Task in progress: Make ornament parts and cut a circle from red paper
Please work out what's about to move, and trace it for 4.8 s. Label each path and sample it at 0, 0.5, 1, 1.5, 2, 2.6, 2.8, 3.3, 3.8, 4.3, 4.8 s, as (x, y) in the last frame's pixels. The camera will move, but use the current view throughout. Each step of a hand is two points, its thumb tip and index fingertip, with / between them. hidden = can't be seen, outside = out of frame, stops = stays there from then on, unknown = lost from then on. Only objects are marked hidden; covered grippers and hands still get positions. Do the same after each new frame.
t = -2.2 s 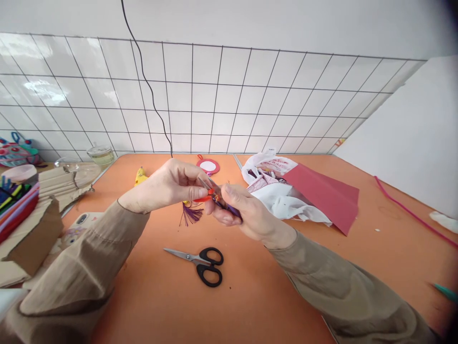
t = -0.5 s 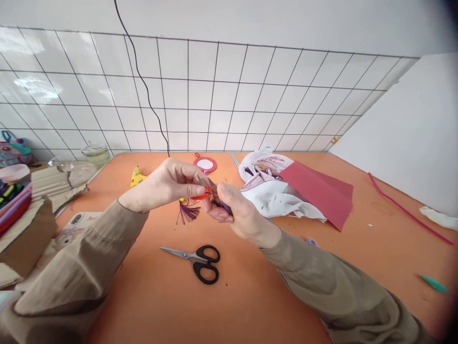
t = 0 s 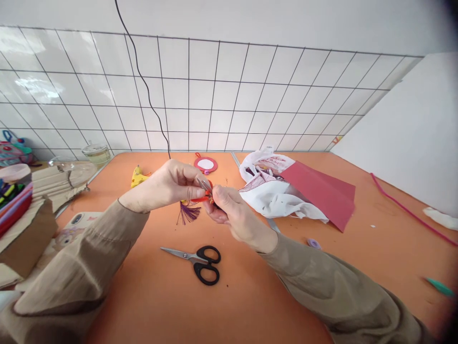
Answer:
purple thread snips: (209, 193) (208, 190) (213, 196) (208, 178) (218, 189) (223, 189) (222, 188) (223, 187) (224, 186) (236, 174) (228, 178)
long red pipe cleaner piece: (206, 196) (205, 196) (206, 194) (209, 183) (219, 174) (219, 175) (218, 173) (217, 173) (215, 167) (214, 162) (211, 166)
left hand: (210, 197)/(210, 196) (211, 197)/(210, 195) (209, 195)/(210, 193) (210, 185)/(207, 178) (214, 190)/(214, 195) (214, 192)/(216, 194) (213, 191)/(215, 193) (214, 191)/(215, 192) (211, 183)/(209, 183) (204, 176)/(203, 178) (211, 184)/(205, 193)
right hand: (212, 182)/(214, 214) (210, 181)/(218, 213) (212, 176)/(214, 209) (212, 173)/(217, 200) (209, 191)/(223, 192) (210, 192)/(222, 199) (212, 191)/(219, 199) (210, 190)/(221, 198) (211, 192)/(220, 187) (228, 182)/(224, 167) (229, 178)/(216, 174)

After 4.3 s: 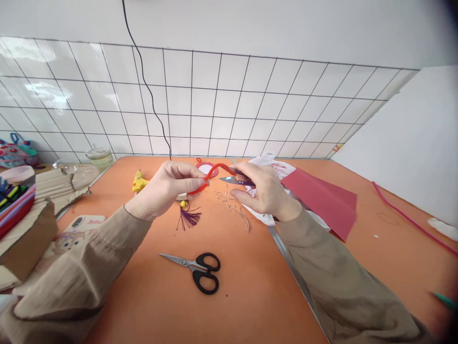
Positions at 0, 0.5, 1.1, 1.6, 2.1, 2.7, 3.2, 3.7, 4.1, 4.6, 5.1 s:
purple thread snips: (237, 181) (229, 184) (246, 166) (239, 194) (243, 199) (244, 183) (243, 173) (231, 186) (230, 187) (230, 178) (235, 179)
long red pipe cleaner piece: (216, 168) (213, 173) (216, 174) (219, 192) (218, 191) (224, 196) (226, 192) (221, 202) (222, 205) (214, 190) (214, 187)
short U-shaped red pipe cleaner piece: hidden hidden hidden hidden hidden hidden (208, 193) (201, 221) (202, 242) stops
left hand: (206, 183)/(205, 184) (212, 190)/(206, 199) (208, 191)/(201, 198) (215, 195)/(210, 204) (203, 191)/(209, 203) (210, 196)/(211, 210) (215, 188)/(211, 196) (202, 218)/(206, 218) (201, 230)/(208, 224) (216, 200)/(216, 190) (226, 195)/(218, 191)
right hand: (229, 188)/(226, 173) (230, 184)/(217, 180) (235, 173)/(231, 176) (223, 193)/(227, 201) (228, 194)/(228, 206) (222, 190)/(231, 198) (221, 184)/(227, 190) (223, 202)/(221, 198) (222, 203)/(222, 200) (216, 189)/(218, 188) (217, 188)/(215, 189)

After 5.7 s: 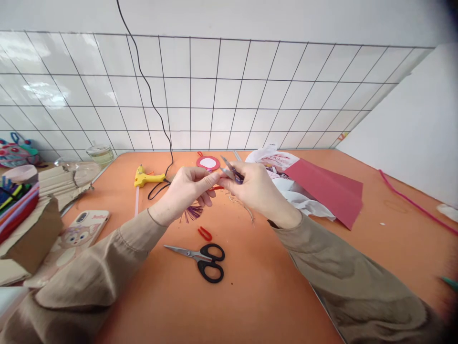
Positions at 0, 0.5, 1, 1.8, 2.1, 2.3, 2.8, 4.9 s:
purple thread snips: (233, 171) (239, 164) (241, 168) (254, 159) (246, 175) (244, 176) (240, 181) hidden
long red pipe cleaner piece: (217, 184) (221, 173) (219, 181) (222, 179) (225, 181) (227, 183) (225, 181) (222, 175)
left hand: (223, 177)/(218, 188) (222, 171)/(219, 185) (218, 182)/(219, 187) (222, 186)/(219, 187) (226, 186)/(220, 188) (230, 190)/(222, 191) (223, 184)/(223, 188) (215, 179)/(216, 186)
right hand: (217, 178)/(226, 183) (215, 178)/(224, 180) (223, 177)/(222, 181) (232, 178)/(224, 172) (224, 183)/(223, 181) (222, 186)/(223, 185) (227, 180)/(232, 189) unknown

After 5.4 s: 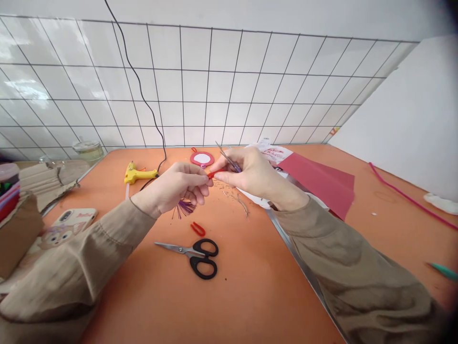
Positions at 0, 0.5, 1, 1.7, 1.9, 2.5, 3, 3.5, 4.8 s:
purple thread snips: (230, 161) (227, 167) (234, 203) (239, 210) (238, 209) (237, 210) (230, 220) (239, 212) (234, 215)
long red pipe cleaner piece: (211, 175) (210, 182) (214, 213) (213, 213) (214, 212) (214, 214) (209, 219) (211, 211) (214, 219)
left hand: (208, 181)/(210, 187) (208, 187)/(205, 194) (214, 215)/(213, 225) (216, 212)/(210, 223) (212, 212)/(205, 224) (211, 214)/(207, 224) (207, 217)/(201, 226) (211, 216)/(209, 215) (218, 223)/(212, 233)
right hand: (214, 174)/(213, 176) (211, 185)/(213, 184) (214, 214)/(213, 214) (216, 214)/(216, 214) (215, 213)/(215, 212) (214, 215)/(213, 213) (213, 219)/(210, 221) (216, 212)/(213, 209) (217, 218)/(216, 218)

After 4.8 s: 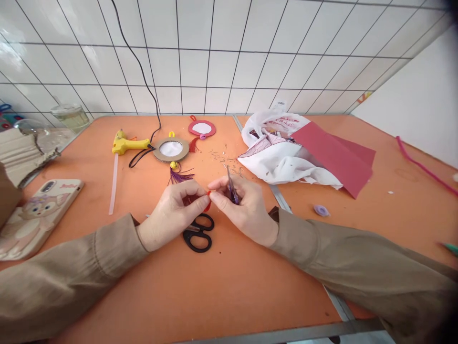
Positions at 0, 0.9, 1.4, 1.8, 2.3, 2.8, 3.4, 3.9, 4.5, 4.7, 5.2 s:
purple thread snips: (232, 189) (227, 188) (226, 187) (224, 188) (227, 186) (226, 187) (231, 184) (206, 192) (222, 197) stops
long red pipe cleaner piece: (209, 193) (209, 197) (214, 203) (213, 206) (210, 196) (212, 201) (205, 198) (179, 170) (208, 192) (208, 195) (209, 197)
left hand: (212, 198)/(205, 208) (207, 196)/(204, 211) (212, 203)/(201, 215) (220, 205)/(203, 218) (211, 197)/(202, 208) (217, 201)/(204, 213) (207, 187)/(199, 200) (177, 163)/(177, 177) (203, 191)/(204, 201) (204, 193)/(204, 201) (198, 196)/(200, 206)
right hand: (212, 192)/(211, 192) (214, 199)/(218, 201) (217, 206)/(220, 203) (217, 208)/(221, 206) (211, 198)/(217, 198) (216, 206)/(219, 202) (216, 180)/(218, 194) (215, 196)/(202, 183) (210, 194)/(206, 192) (212, 193)/(208, 197) (213, 199)/(217, 204)

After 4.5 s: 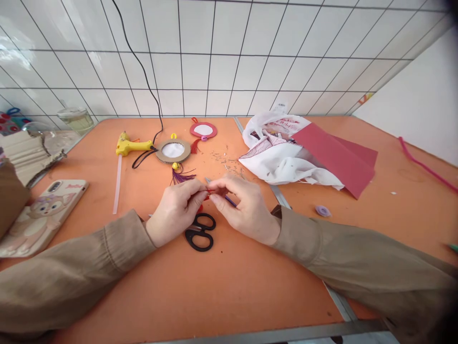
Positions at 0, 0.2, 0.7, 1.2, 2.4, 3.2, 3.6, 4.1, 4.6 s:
long red pipe cleaner piece: (210, 192) (210, 194) (211, 197) (209, 193) (206, 188) (207, 185) (211, 180) (208, 185) (206, 181)
left hand: (205, 191)/(206, 201) (205, 193)/(206, 200) (200, 195)/(202, 205) (202, 193)/(201, 204) (204, 186)/(201, 199) (208, 174)/(200, 190) (215, 185)/(217, 184) (216, 192)/(213, 195) (218, 190)/(205, 197)
right hand: (212, 194)/(207, 192) (213, 193)/(210, 197) (215, 198)/(218, 204) (212, 199)/(206, 197) (211, 187)/(217, 199) (213, 188)/(221, 202) (216, 180)/(220, 197) (211, 182)/(214, 201) (210, 181)/(221, 200)

